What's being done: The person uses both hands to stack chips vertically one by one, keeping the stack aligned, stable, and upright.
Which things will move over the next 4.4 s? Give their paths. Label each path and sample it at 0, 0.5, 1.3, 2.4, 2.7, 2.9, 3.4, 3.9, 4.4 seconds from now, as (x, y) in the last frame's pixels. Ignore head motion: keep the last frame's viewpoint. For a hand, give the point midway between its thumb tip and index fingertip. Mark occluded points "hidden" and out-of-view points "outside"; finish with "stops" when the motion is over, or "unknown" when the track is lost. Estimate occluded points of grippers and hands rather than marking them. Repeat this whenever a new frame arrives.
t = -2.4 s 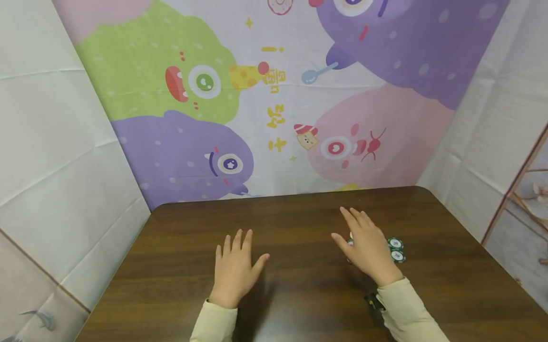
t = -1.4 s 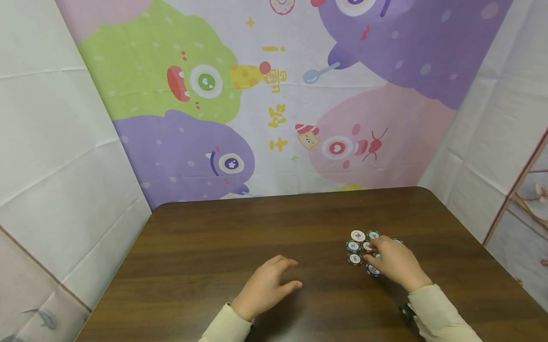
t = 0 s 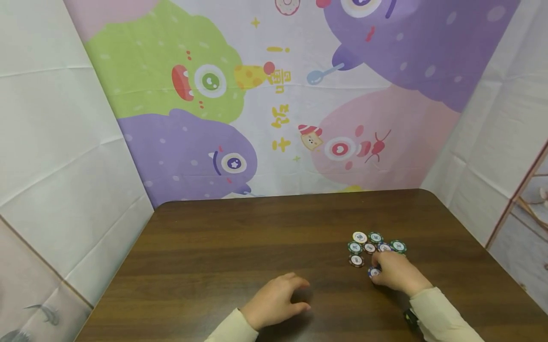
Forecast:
purple poker chip: (374, 273) (363, 280) (328, 294) (305, 302) (306, 303) (308, 303) (308, 305) (307, 303) (304, 301)
left hand: (305, 290) (305, 290) (306, 294) (302, 302) (303, 302) (302, 301) (301, 302) (301, 300) (299, 296)
right hand: (365, 268) (356, 276) (323, 289) (303, 300) (301, 300) (304, 297) (315, 276) (334, 255) (350, 244)

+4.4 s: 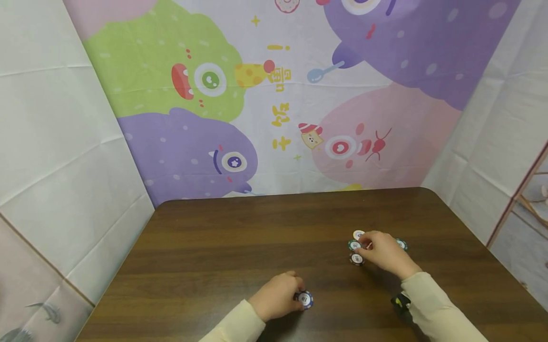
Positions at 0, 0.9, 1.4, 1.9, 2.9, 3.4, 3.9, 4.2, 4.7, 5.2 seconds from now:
dark red poker chip: (356, 258) (356, 258) (353, 258) (353, 259) (331, 269) (318, 284) (311, 295) (309, 296) stops
right hand: (350, 243) (351, 255) (348, 256) (350, 256) (327, 265) (315, 280) (307, 293) (301, 294) (301, 295) (305, 286)

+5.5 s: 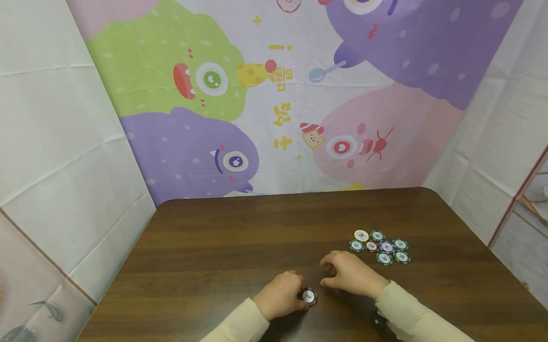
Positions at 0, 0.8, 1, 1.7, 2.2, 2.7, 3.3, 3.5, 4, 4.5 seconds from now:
green poker chip: (356, 245) (356, 245) (356, 245) (356, 245) (356, 245) (356, 245) (352, 246) (349, 247) (336, 257) (321, 276)
right hand: (317, 269) (346, 238) (351, 238) (349, 243) (347, 241) (351, 246) (347, 245) (341, 244) (329, 253) (316, 271)

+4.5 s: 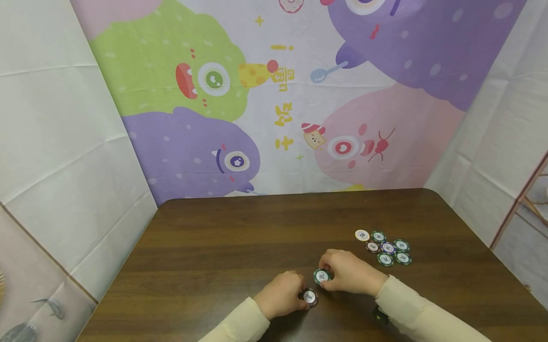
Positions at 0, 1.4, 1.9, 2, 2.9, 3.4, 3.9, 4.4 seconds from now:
green poker chip: (322, 276) (310, 294) stops
right hand: (316, 272) (307, 291) (306, 292) (306, 292) (321, 269) (353, 250) (373, 255) (374, 258)

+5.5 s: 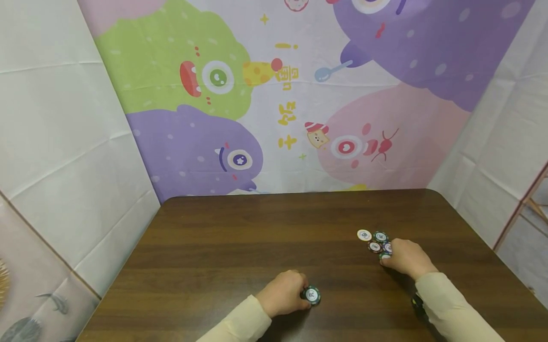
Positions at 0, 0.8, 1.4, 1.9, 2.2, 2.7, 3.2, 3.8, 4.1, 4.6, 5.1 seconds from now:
green poker chip: (385, 257) (379, 256) (348, 263) (325, 276) (318, 285) (313, 291) stops
right hand: (379, 254) (375, 258) (342, 259) (322, 271) (316, 280) (311, 286) (309, 289) (309, 290) (308, 288) (322, 266) (351, 248)

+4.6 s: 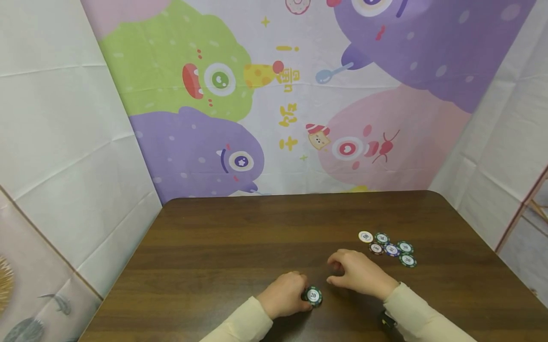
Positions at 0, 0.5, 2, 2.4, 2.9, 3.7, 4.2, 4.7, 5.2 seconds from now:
green poker chip: (408, 260) (408, 260) (407, 259) (407, 260) (406, 261) (387, 255) (358, 259) (330, 276) (318, 289)
right hand: (323, 267) (352, 249) (402, 259) (401, 259) (401, 259) (380, 253) (350, 257) (325, 272) (315, 285)

